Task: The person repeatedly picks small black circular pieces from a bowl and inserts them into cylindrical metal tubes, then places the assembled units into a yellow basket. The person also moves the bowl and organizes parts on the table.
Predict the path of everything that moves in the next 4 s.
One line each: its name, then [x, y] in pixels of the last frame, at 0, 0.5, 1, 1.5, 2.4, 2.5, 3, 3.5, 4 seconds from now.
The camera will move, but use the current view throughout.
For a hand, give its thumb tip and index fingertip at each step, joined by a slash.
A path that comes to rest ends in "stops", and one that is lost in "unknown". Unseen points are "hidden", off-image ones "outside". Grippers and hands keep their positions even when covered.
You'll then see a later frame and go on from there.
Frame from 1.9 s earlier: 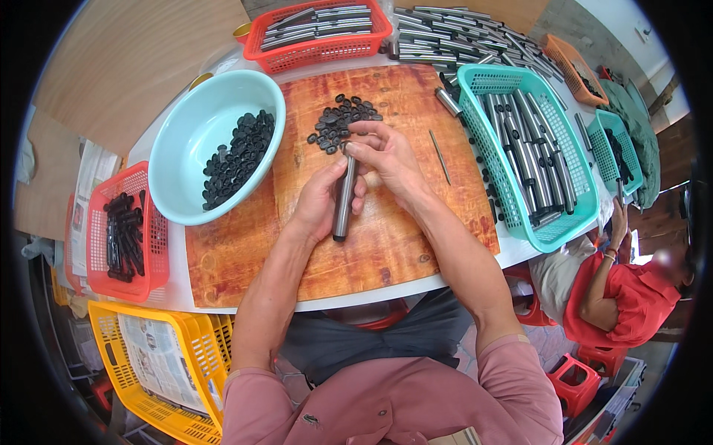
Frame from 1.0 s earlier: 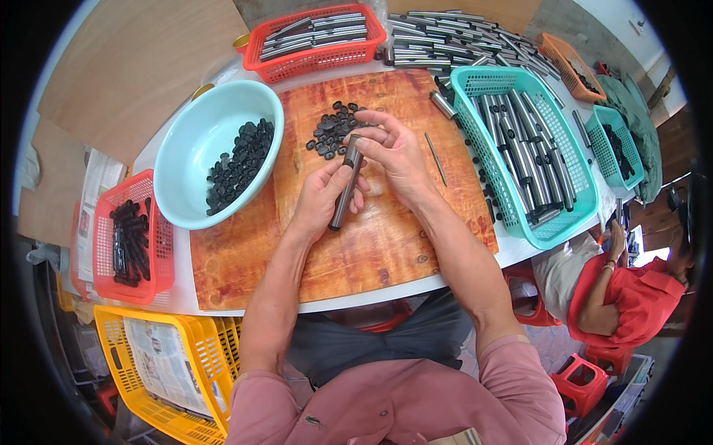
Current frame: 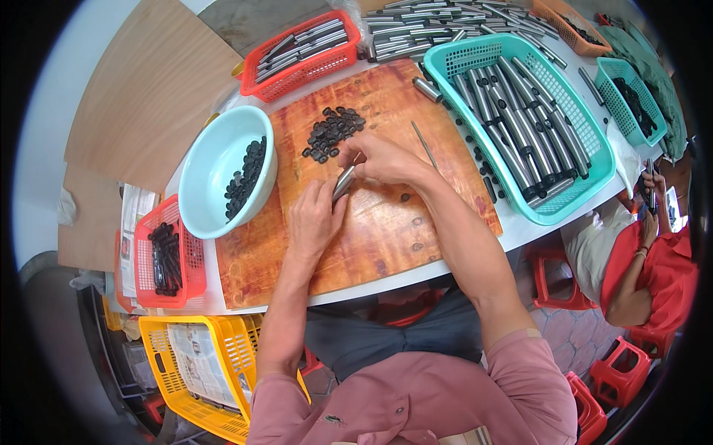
steel tube with black end cap: [342, 185] [349, 186] [346, 204] [340, 209] [345, 209] [347, 212] [340, 187] [327, 236] [237, 340]
left hand: [342, 197]/[336, 179] [352, 197]/[344, 184] [352, 209]/[344, 197] [353, 208]/[343, 201] [357, 210]/[348, 201] [358, 214]/[350, 206] [344, 193]/[340, 190] [310, 216]/[330, 216] [229, 333]/[233, 321]
right hand: [356, 173]/[347, 164] [360, 182]/[353, 171] [332, 167]/[341, 166] [337, 166]/[345, 161] [343, 163]/[348, 153] [345, 166]/[350, 157] [360, 132]/[365, 141] [370, 126]/[372, 140] [366, 125]/[373, 137]

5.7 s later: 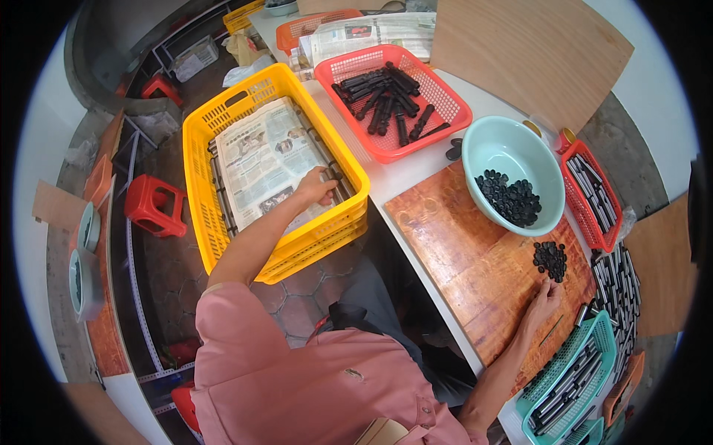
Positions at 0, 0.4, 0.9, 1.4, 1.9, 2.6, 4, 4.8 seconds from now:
steel tube with black end cap: [332, 185] [332, 185] [323, 176] [323, 172] [317, 180] [318, 178] [342, 193] [339, 191]
left hand: [336, 183]/[325, 169] [343, 187]/[327, 172] [325, 169]/[324, 167] [334, 178]/[329, 171] [336, 172]/[330, 166] [322, 189]/[332, 178] [342, 200]/[351, 191] [338, 205]/[348, 200]

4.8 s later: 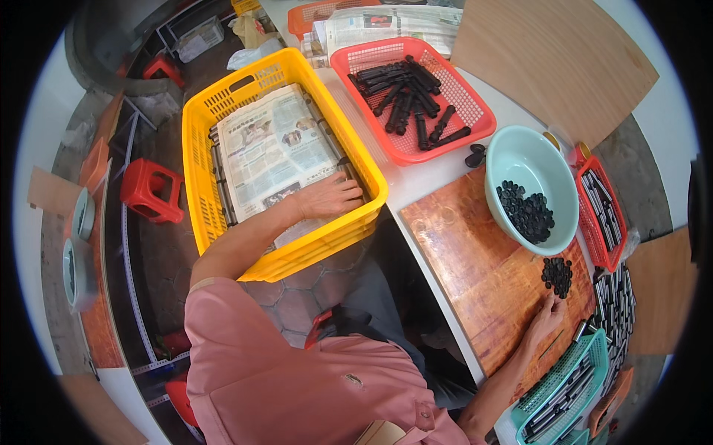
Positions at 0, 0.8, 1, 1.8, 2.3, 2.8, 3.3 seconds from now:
left hand: [346, 205]/[357, 200] [343, 209]/[339, 198] [344, 205]/[343, 194] [344, 204]/[350, 193] [348, 208]/[356, 199] [327, 180]/[330, 164] [328, 171]/[327, 161]

